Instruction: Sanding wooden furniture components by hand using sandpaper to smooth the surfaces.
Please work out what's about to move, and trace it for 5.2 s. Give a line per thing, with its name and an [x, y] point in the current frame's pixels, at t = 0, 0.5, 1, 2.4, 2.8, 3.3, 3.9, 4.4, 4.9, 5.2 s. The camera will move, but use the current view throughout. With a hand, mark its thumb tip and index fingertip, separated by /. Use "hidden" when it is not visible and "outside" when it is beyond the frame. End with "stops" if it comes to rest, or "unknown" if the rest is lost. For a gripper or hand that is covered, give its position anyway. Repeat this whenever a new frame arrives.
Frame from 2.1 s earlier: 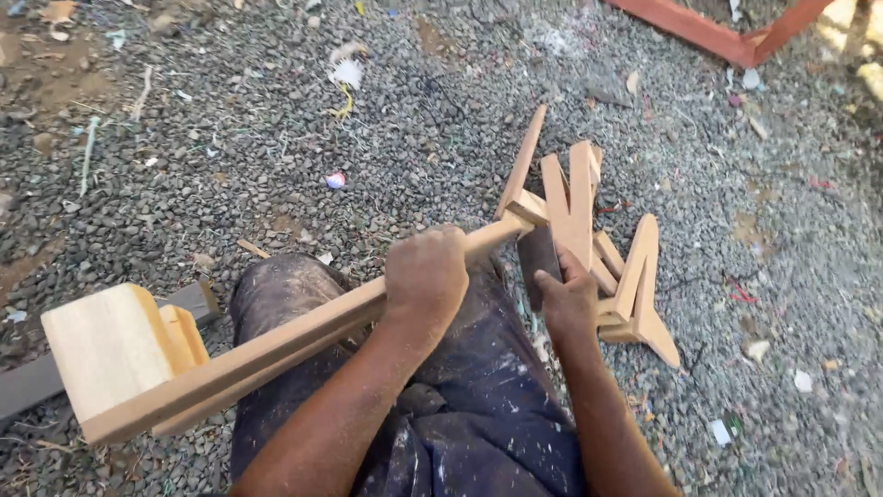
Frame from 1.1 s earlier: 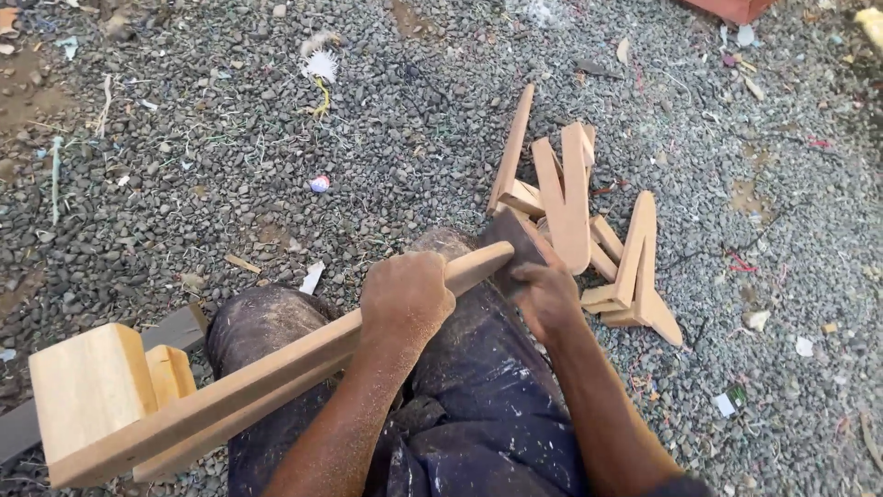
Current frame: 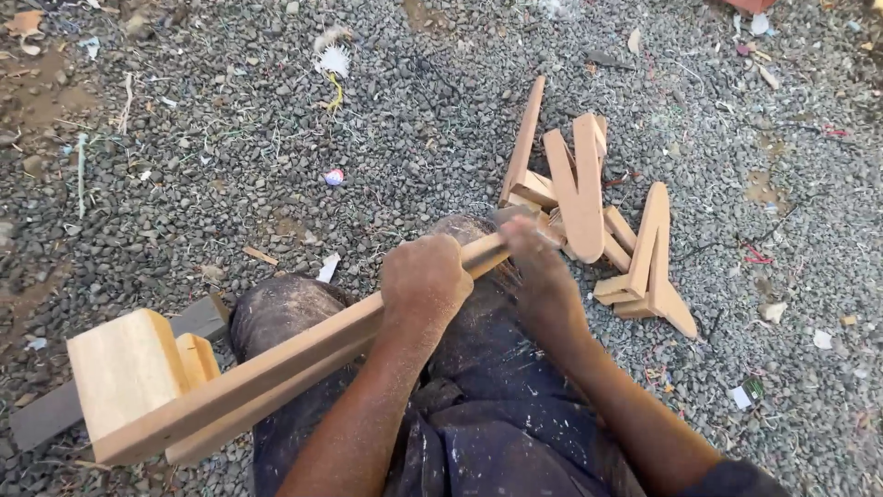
long V-shaped wooden furniture piece with end blocks: [304, 355] [302, 363] [300, 347] [307, 348] [307, 354] [305, 348] [323, 305] [331, 300] stops
dark folded sandpaper: [510, 221] [488, 238] [493, 250] [465, 246] [485, 232] [538, 219] [532, 252] [517, 247] [503, 246] [515, 240]
left hand: [452, 268]/[447, 272] [460, 275]/[438, 253] [422, 283]/[414, 283] [428, 282]/[423, 282] [430, 286]/[424, 286] [428, 283]/[419, 280] [449, 268]/[406, 248] [465, 303]/[435, 224] [467, 279]/[433, 226] [447, 256]/[433, 229]
right hand: [536, 268]/[504, 227] [526, 273]/[484, 243] [495, 267]/[477, 232] [487, 277]/[448, 244] [534, 233]/[484, 223] [558, 253]/[539, 239] [532, 288]/[530, 255] [521, 283]/[515, 226] [482, 265]/[495, 216] [511, 257]/[509, 215]

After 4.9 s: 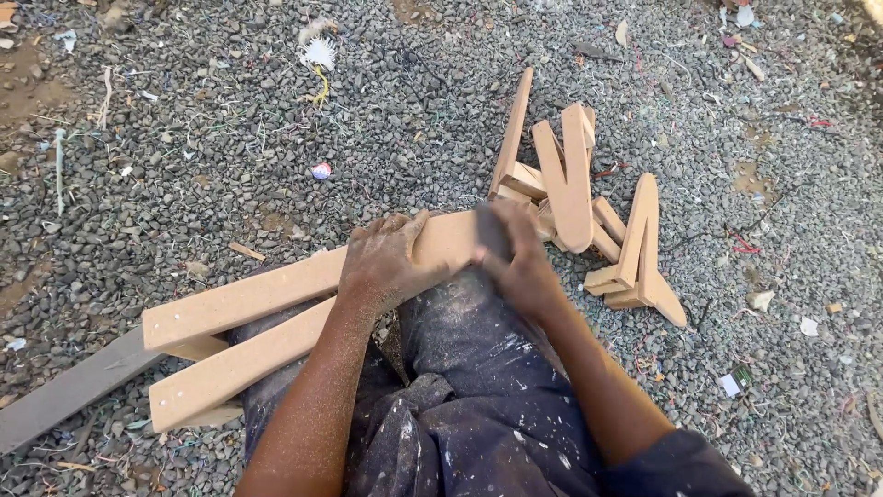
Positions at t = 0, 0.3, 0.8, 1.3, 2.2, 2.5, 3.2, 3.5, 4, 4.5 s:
dark folded sandpaper: [493, 233] [504, 228] [494, 223] [496, 211] [510, 217] [487, 245] [482, 228] [495, 227] [477, 233] [514, 207]
left hand: [457, 267]/[423, 216] [437, 244]/[423, 218] [431, 244]/[421, 219] [430, 244]/[422, 220] [435, 244]/[424, 215] [442, 244]/[419, 216] [436, 238]/[413, 211] [443, 238]/[415, 213] [440, 240]/[412, 207] [439, 255]/[422, 208]
right hand: [472, 252]/[484, 204] [501, 245]/[498, 203] [488, 219]/[503, 186] [499, 209]/[503, 184] [523, 179]/[503, 185] [496, 195]/[495, 197] [480, 183]/[502, 187] [496, 178]/[504, 181] [486, 182]/[500, 189] [539, 170]/[501, 176]

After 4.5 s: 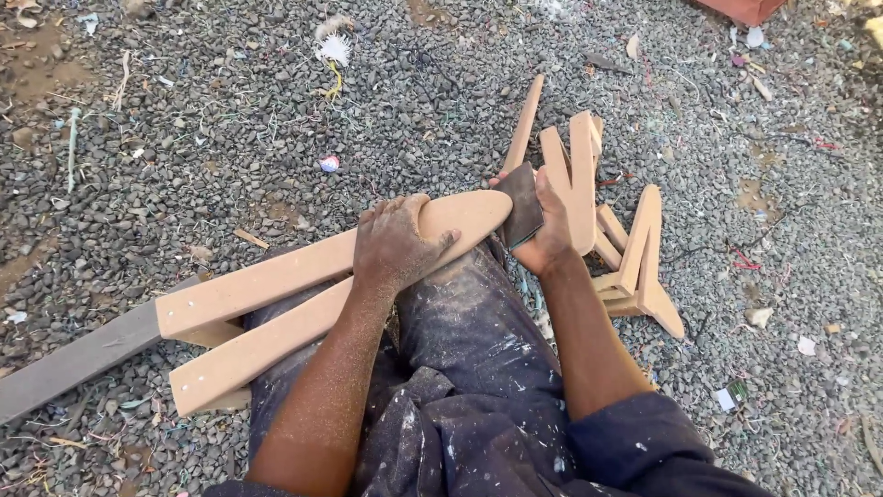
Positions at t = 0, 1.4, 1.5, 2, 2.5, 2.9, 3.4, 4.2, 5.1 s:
dark folded sandpaper: [520, 204] [517, 216] [508, 236] [528, 222] [520, 203] [507, 235] [530, 211] [529, 212] [514, 233]
left hand: [444, 246]/[429, 200] [453, 235]/[429, 203] [452, 233]/[426, 202] [450, 226]/[421, 208] [440, 223]/[415, 212] stops
right hand: [546, 169]/[509, 173] [527, 187]/[513, 182] [519, 206]/[504, 196] [526, 197]/[516, 195] [493, 212]/[517, 202] [522, 189]/[507, 189] [539, 179]/[518, 181] [543, 176]/[513, 179] [537, 198]/[522, 194]

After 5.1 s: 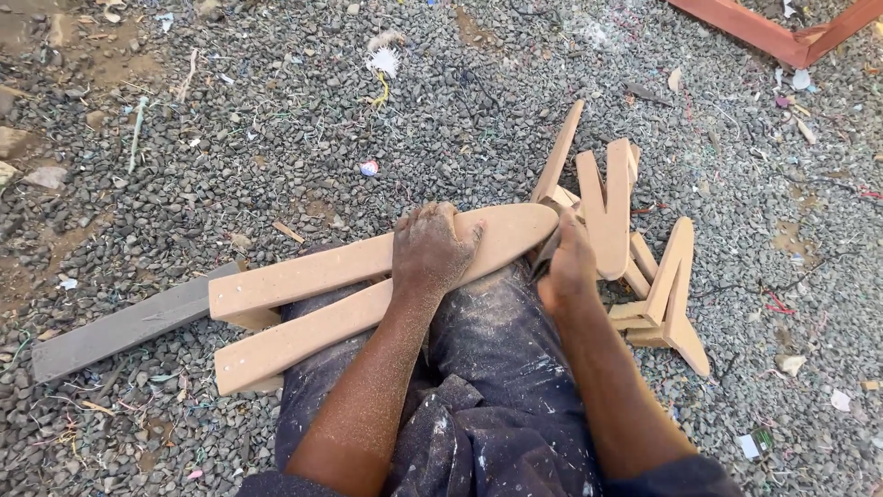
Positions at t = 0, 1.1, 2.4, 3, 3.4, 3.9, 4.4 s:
dark folded sandpaper: [546, 250] [572, 242] [561, 219] [565, 222] [565, 227] [569, 219] [568, 228]
left hand: [477, 231]/[454, 220] [463, 217]/[456, 220] stops
right hand: [572, 217]/[557, 213] [592, 203]/[563, 206] [566, 211]/[556, 196] [569, 231]/[566, 214] [574, 231]/[572, 218] [571, 230]/[566, 209] [568, 240]/[568, 229]

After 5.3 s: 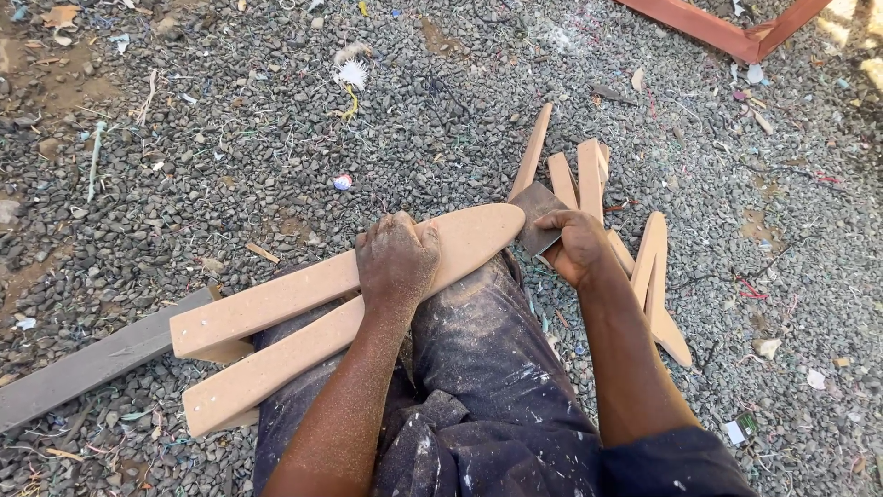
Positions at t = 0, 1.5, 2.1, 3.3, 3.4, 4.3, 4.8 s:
long V-shaped wooden furniture piece with end blocks: [345, 284] [345, 281] [347, 283] [344, 282] [343, 282] [309, 369] [338, 378]
dark folded sandpaper: [538, 217] [540, 232] [536, 235] [527, 219] [524, 237] [539, 239] [539, 223]
left hand: [431, 231]/[413, 235] [429, 230]/[412, 233] [431, 230]/[413, 235] [426, 224]/[407, 230] [425, 225]/[405, 230] [458, 297]/[438, 297] [454, 309]/[452, 315]
right hand: [548, 227]/[542, 214] [548, 236]/[536, 227] [537, 231]/[527, 230] [528, 227]/[523, 224] [530, 241]/[524, 238] [549, 265]/[535, 236] [566, 254]/[519, 233]

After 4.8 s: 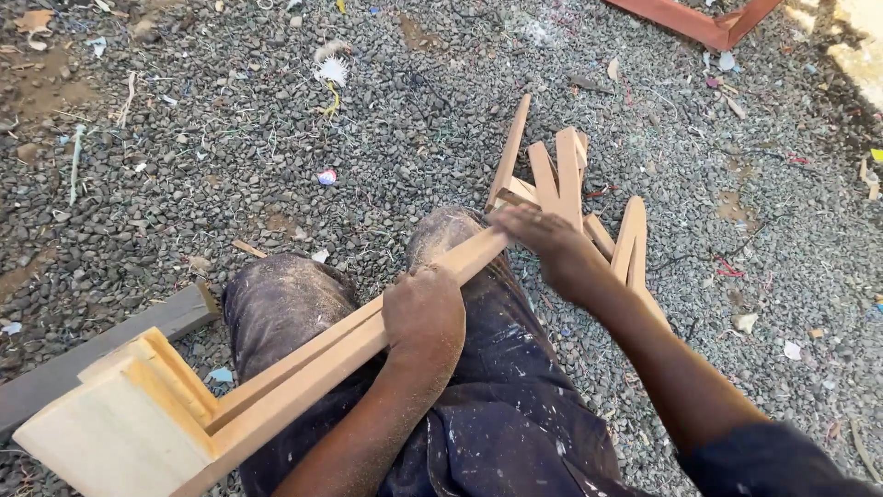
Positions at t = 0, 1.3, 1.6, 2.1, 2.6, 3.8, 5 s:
long V-shaped wooden furniture piece with end blocks: [324, 363] [308, 373] [314, 371] [316, 365] [310, 364] [305, 352] [299, 353]
dark folded sandpaper: [513, 203] [490, 223] [480, 244] [493, 226] [512, 220] [494, 214] [455, 242]
left hand: [436, 292]/[434, 299] [430, 288]/[437, 299] [432, 292]/[438, 303] [430, 285]/[436, 297] [434, 283]/[436, 288] [438, 272]/[432, 275] [433, 272]/[426, 275]
right hand: [540, 232]/[495, 214] [529, 237]/[489, 221] [532, 242]/[476, 244] [546, 225]/[491, 227] [545, 236]/[504, 215] [526, 236]/[484, 203] [502, 251]/[450, 235]

